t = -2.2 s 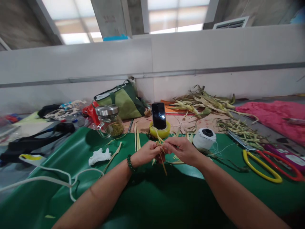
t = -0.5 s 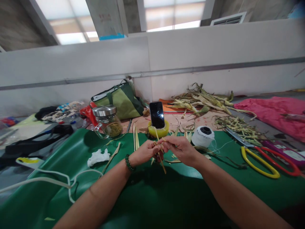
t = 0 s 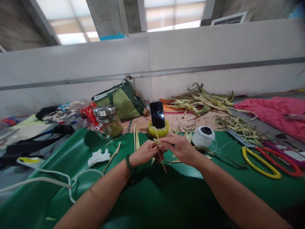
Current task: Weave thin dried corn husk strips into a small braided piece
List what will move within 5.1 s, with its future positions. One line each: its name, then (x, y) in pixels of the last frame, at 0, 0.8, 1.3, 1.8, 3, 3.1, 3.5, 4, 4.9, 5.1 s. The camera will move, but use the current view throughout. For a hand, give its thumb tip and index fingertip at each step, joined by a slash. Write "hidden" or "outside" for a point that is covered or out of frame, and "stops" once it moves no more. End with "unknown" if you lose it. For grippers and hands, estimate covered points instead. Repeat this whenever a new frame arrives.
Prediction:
braided corn husk strips: (159, 144) (160, 146) (159, 145) (158, 144) (164, 149) (166, 152) (163, 148) (166, 153) (160, 142) (156, 138)
left hand: (168, 146)/(162, 156) (166, 147)/(161, 156) (160, 147)/(157, 153) (161, 149)/(160, 157) (172, 153)/(175, 161) (174, 158)/(178, 164) (171, 150)/(166, 161) (179, 160)/(179, 167) (165, 142)/(171, 144) (158, 135)/(164, 132)
right hand: (162, 143)/(159, 147) (163, 146)/(166, 151) (163, 146)/(164, 152) (160, 145)/(161, 150) (161, 143)/(166, 147) (162, 138)/(166, 142) (164, 138)/(166, 141) (156, 141)/(158, 146) (166, 130)/(169, 136) (160, 140)/(163, 144)

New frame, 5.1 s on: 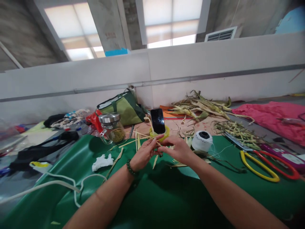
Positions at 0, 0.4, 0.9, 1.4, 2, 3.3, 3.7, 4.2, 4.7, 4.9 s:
braided corn husk strips: (157, 142) (155, 141) (157, 142) (163, 150) (164, 148) (158, 145) (158, 151) (159, 140) (160, 139) (158, 142)
left hand: (158, 139)/(164, 137) (156, 137)/(159, 141) (157, 139)/(160, 142) (167, 148)/(166, 158) (169, 150)/(169, 156) (163, 145)/(160, 149) (164, 147)/(160, 151) (157, 141)/(158, 144) (155, 139)/(154, 137) (159, 138)/(162, 140)
right hand: (160, 145)/(163, 148) (165, 144)/(166, 150) (167, 140)/(167, 143) (165, 140)/(172, 150) (167, 138)/(166, 143) (163, 148)/(159, 145) (160, 155)/(154, 151) (160, 146)/(163, 148) (167, 142)/(165, 144) (163, 147)/(163, 151)

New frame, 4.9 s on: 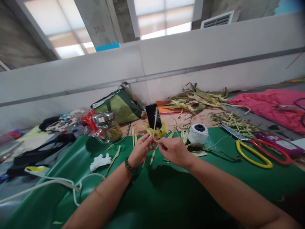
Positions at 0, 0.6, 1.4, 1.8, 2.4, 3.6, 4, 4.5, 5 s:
braided corn husk strips: (154, 139) (155, 142) (154, 144) (155, 145) (157, 145) (159, 151) (158, 149) (148, 140) (159, 148)
left hand: (153, 135)/(157, 137) (155, 141)/(158, 143) (157, 143)/(155, 145) (158, 146)/(158, 148) (159, 143)/(159, 149) (163, 147)/(163, 153) (163, 149)/(160, 151) (152, 135)/(152, 137) (162, 148)/(160, 154)
right hand: (159, 144)/(159, 147) (158, 146)/(163, 154) (160, 146)/(168, 154) (157, 142)/(158, 146) (158, 139)/(161, 142) (163, 131)/(164, 139) (158, 136)/(163, 141) (164, 135)/(164, 135) (156, 145)/(154, 147)

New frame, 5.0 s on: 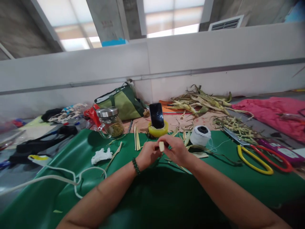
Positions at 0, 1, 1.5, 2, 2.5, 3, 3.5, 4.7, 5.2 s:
braided corn husk strips: (161, 146) (157, 138) (156, 136) (156, 139) (156, 142) (159, 139) (156, 137) (158, 139) (159, 141)
left hand: (164, 147)/(161, 153) (161, 139)/(161, 137) (159, 135)/(159, 136) (160, 140)/(160, 138) (162, 148)/(164, 143) (162, 140)/(162, 141) (158, 138)/(156, 138) (160, 139)/(158, 142) (162, 141)/(160, 143)
right hand: (159, 143)/(157, 145) (160, 142)/(157, 146) (162, 140)/(160, 141) (153, 151)/(151, 151) (150, 154)/(151, 155) (161, 136)/(164, 140) (165, 142)/(161, 139) (171, 128)/(168, 128) (168, 127)/(168, 130)

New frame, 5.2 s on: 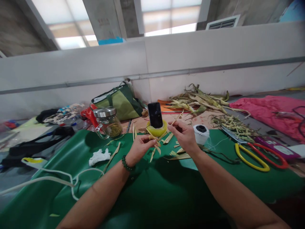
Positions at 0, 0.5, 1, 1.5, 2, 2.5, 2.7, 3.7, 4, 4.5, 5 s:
braided corn husk strips: (158, 141) (156, 143) (156, 143) (157, 143) (157, 143) (161, 147) (160, 147) (166, 153) (161, 147) (156, 138) (153, 138)
left hand: (161, 141)/(159, 143) (161, 144)/(158, 144) (159, 144)/(158, 143) (158, 143)/(157, 144) (158, 143)/(157, 145) (162, 148)/(163, 152) (161, 150)/(160, 155) (173, 159)/(171, 160) (166, 150)/(164, 152) (160, 139)/(158, 140) (155, 134)/(153, 137)
right hand: (166, 126)/(167, 129) (160, 144)/(155, 143) (162, 142)/(162, 145) (161, 144)/(163, 148) (160, 144)/(161, 149) (156, 142)/(154, 141) (156, 143)/(155, 144) (166, 128)/(167, 134) (169, 144)/(174, 150) (156, 143)/(165, 152) (166, 148)/(176, 155)

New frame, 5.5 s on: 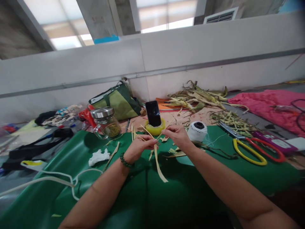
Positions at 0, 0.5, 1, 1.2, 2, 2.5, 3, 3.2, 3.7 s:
braided corn husk strips: (156, 142) (154, 139) (156, 144) (159, 146) (156, 138) (154, 147) (157, 148) (153, 133) (160, 131)
left hand: (160, 141)/(156, 144) (157, 137)/(154, 141) (160, 145)/(159, 148) (163, 149)/(161, 152) (160, 140)/(158, 141) (164, 152)/(159, 155) (164, 146)/(162, 148) (153, 139)/(154, 131) (158, 146)/(162, 129)
right hand: (160, 131)/(163, 137) (155, 147)/(162, 153) (156, 140)/(157, 142) (157, 139)/(157, 143) (161, 130)/(162, 136) (153, 148)/(153, 147) (156, 134)/(154, 138) (161, 130)/(164, 137) (159, 132)/(162, 128)

